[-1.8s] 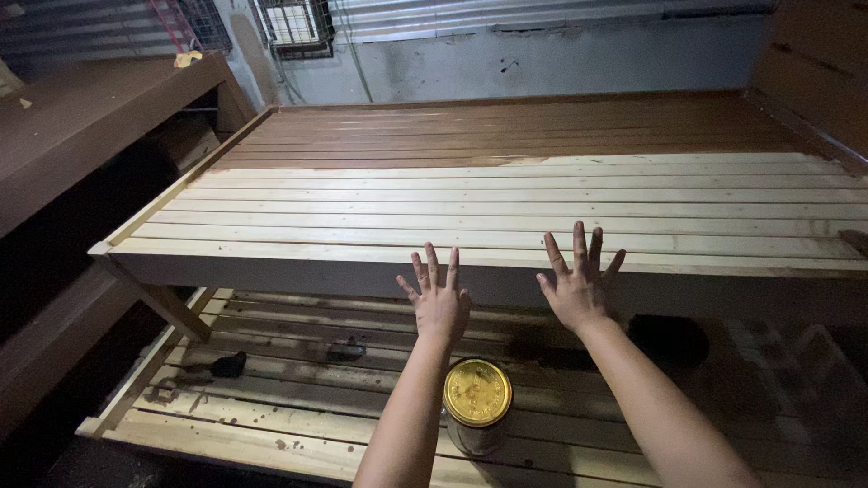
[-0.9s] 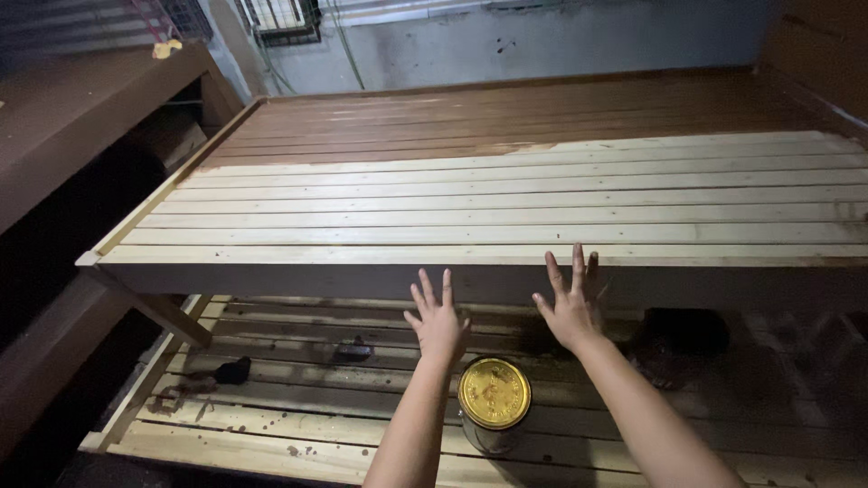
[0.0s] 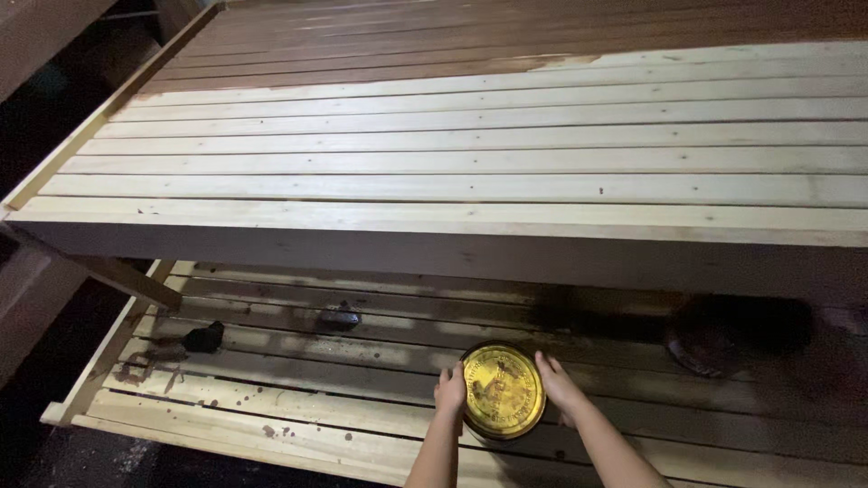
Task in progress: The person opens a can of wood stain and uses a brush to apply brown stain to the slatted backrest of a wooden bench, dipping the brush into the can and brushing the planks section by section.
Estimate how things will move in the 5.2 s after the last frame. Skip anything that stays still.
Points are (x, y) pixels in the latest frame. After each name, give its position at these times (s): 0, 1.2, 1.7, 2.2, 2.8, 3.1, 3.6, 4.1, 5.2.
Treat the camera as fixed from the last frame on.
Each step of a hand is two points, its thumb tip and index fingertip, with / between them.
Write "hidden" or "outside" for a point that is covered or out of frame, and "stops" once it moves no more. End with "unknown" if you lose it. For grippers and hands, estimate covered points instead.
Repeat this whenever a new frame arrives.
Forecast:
can of wood stain: (502, 409) (442, 343) (434, 180) (453, 126) (456, 128) (450, 114) (452, 105) stops
round gold can lid: (500, 390) (444, 277) (428, 97) (447, 69) (455, 60) (445, 33) (321, 14) (306, 128) (325, 170)
left hand: (459, 359)/(442, 366) (372, 223)/(378, 247) (346, 33)/(363, 113) (384, 33)/(394, 92) (397, 31)/(409, 65) (372, 21)/(403, 53) (273, 35)/(316, 58) (233, 149)/(274, 147) (464, 164)/(430, 125)
right hand: (535, 349)/(550, 356) (509, 216)/(494, 233) (497, 18)/(478, 65) (497, 28)/(485, 70) (518, 38)/(525, 64) outside/(508, 7) (351, 19)/outside (358, 109)/(356, 110) (518, 170)/(507, 172)

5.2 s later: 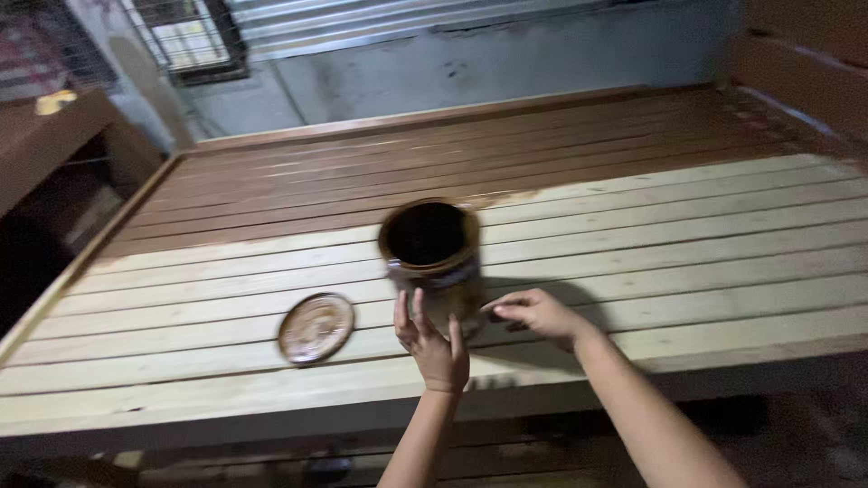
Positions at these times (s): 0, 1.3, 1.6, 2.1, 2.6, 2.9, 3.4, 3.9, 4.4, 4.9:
can of wood stain: (437, 271) (437, 271) (437, 271) (437, 271) (454, 260) (518, 249) (661, 227) (775, 212) stops
paintbrush with yellow and black handle: hidden outside (696, 193) (464, 208) (511, 195) (565, 183) (710, 163) (816, 160) (768, 167) (745, 180)
left hand: (451, 316)/(417, 288) (637, 291)/(614, 250) (562, 286)/(533, 250) (428, 304)/(351, 282) (454, 298)/(398, 264) (510, 287)/(448, 245) (642, 264)/(574, 220) (755, 247)/(679, 203) (746, 256)/(666, 213) (743, 235)/(665, 187)
right hand: (498, 311)/(486, 309) outside (713, 199)/(716, 189) (475, 193)/(476, 193) (539, 173)/(533, 186) (597, 159)/(588, 169) (756, 145)/(739, 150) (866, 138)/(841, 146) (774, 166)/(765, 154) (744, 165)/(742, 160)

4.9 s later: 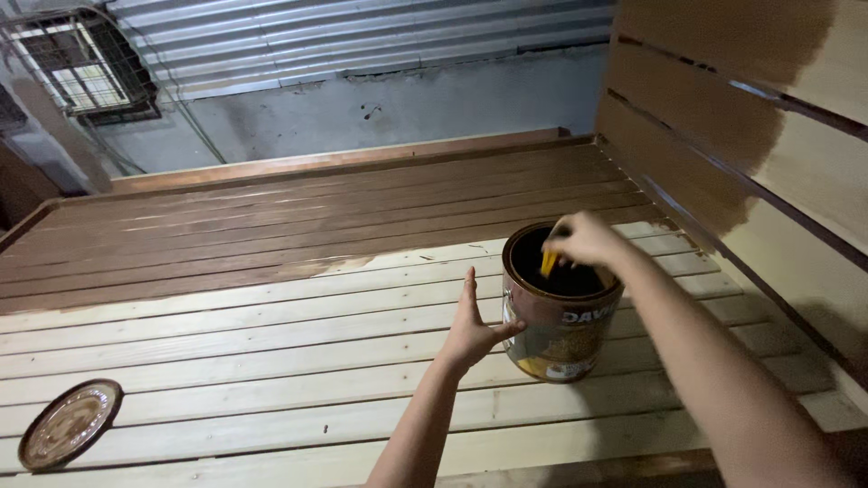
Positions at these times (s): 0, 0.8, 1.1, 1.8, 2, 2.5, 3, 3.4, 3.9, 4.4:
can of wood stain: (559, 305) (562, 303) (560, 301) (558, 300) (559, 294) (561, 287) stops
paintbrush with yellow and black handle: (549, 260) (653, 244) (658, 251) (623, 245) (646, 241) (659, 217) outside outside outside outside
left hand: (525, 326)/(467, 266) (577, 322)/(504, 264) (589, 336)/(504, 274) (587, 324)/(499, 271) (588, 316)/(501, 263) (568, 305)/(494, 256) (619, 284)/(588, 224) (678, 336)/(705, 286) (653, 327)/(675, 288) (691, 278)/(714, 219)
right hand: (543, 246)/(550, 238) (700, 221)/(702, 225) (685, 223)/(710, 230) (637, 224)/(653, 224) (663, 221)/(676, 216) (708, 190)/(698, 206) outside outside outside outside

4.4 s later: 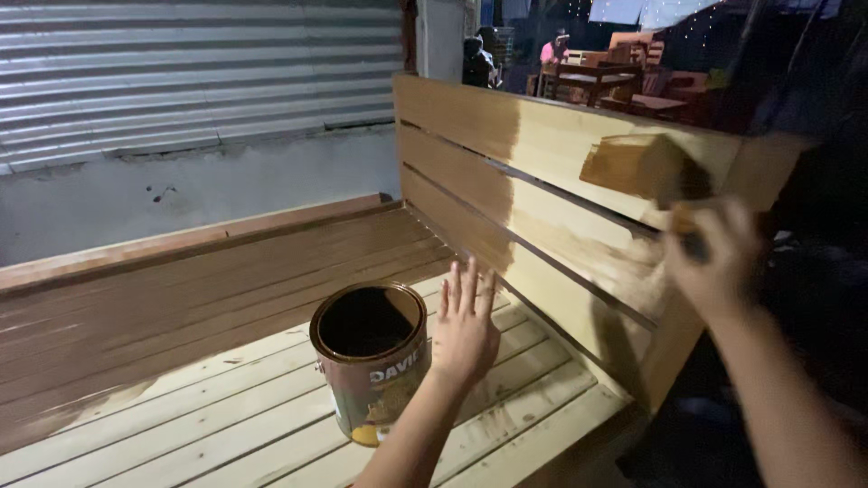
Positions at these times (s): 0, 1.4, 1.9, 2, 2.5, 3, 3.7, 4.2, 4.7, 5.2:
paintbrush with yellow and black handle: (678, 210) (634, 182) (692, 200) (691, 206) (676, 202) (695, 209) (742, 233) (557, 133) (563, 142) (731, 201)
left hand: (482, 324)/(485, 270) (430, 290)/(400, 231) (452, 297)/(422, 236) (453, 296)/(422, 236) (462, 301)/(433, 240) (472, 296)/(442, 236) (488, 301)/(459, 241) (474, 279)/(439, 224) (456, 280)/(421, 226) (513, 299)/(484, 235)
right hand: (673, 230)/(686, 222) (628, 208)/(639, 199) (693, 248)/(689, 225) (691, 262)/(689, 238) (679, 261)/(677, 238) (699, 278)/(698, 253) (747, 297)/(746, 269) (558, 188)/(549, 177) (567, 190)/(558, 182) (740, 269)/(731, 240)

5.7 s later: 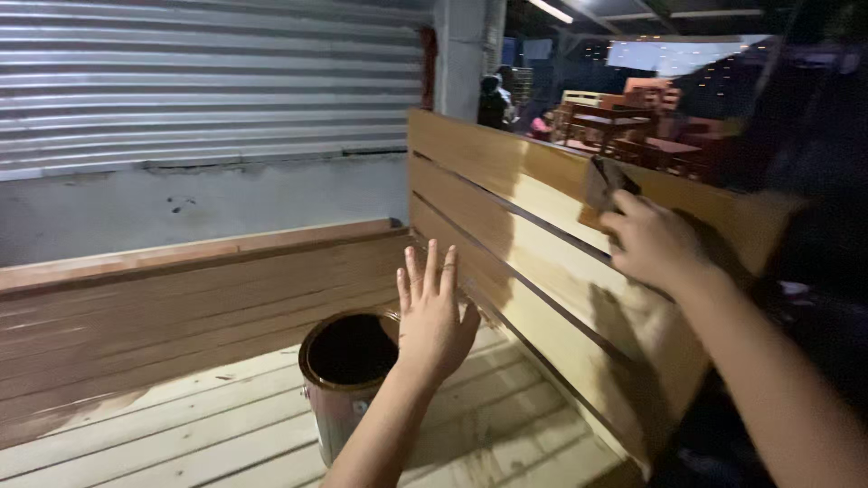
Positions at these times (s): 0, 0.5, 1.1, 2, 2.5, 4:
paintbrush with yellow and black handle: (608, 198) (509, 158) (562, 182) (831, 276) (681, 233) (511, 150)
left hand: (471, 304)/(448, 247) (417, 285)/(395, 229) (454, 298)/(431, 242) (562, 357)/(542, 284) (500, 320)/(479, 261) (417, 279)/(395, 225)
right hand: (617, 253)/(606, 226) (508, 202)/(497, 189) (572, 224)/(564, 215) (848, 337)/(848, 317) (696, 291)/(683, 267) (522, 189)/(510, 179)

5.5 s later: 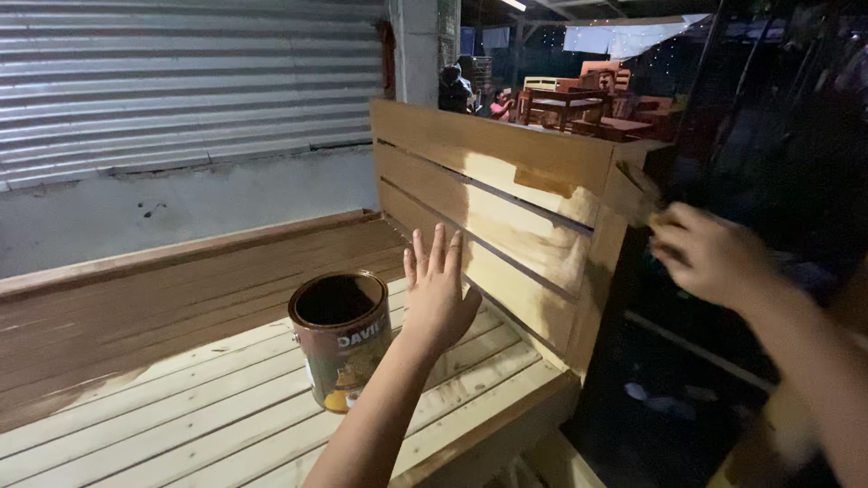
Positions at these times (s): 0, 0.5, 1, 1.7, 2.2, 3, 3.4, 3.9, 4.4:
paintbrush with yellow and black handle: (651, 213) (655, 239) (650, 256) (490, 181) (465, 167) (415, 247) (348, 303) (361, 285) (391, 274)
left hand: (477, 290)/(454, 234) (470, 288)/(448, 234) (471, 290)/(448, 235) (406, 265)/(380, 217) (383, 266)/(358, 219) (317, 306)/(277, 266) (260, 332)/(216, 297) (283, 329)/(241, 293) (305, 319)/(266, 283)
right hand: (660, 256)/(659, 236) (669, 283)/(670, 268) (656, 297)/(659, 280) (498, 218)/(491, 212) (467, 206)/(461, 196) (424, 247)/(427, 243) (338, 322)/(337, 310) (354, 263)/(365, 268) (398, 249)/(404, 258)

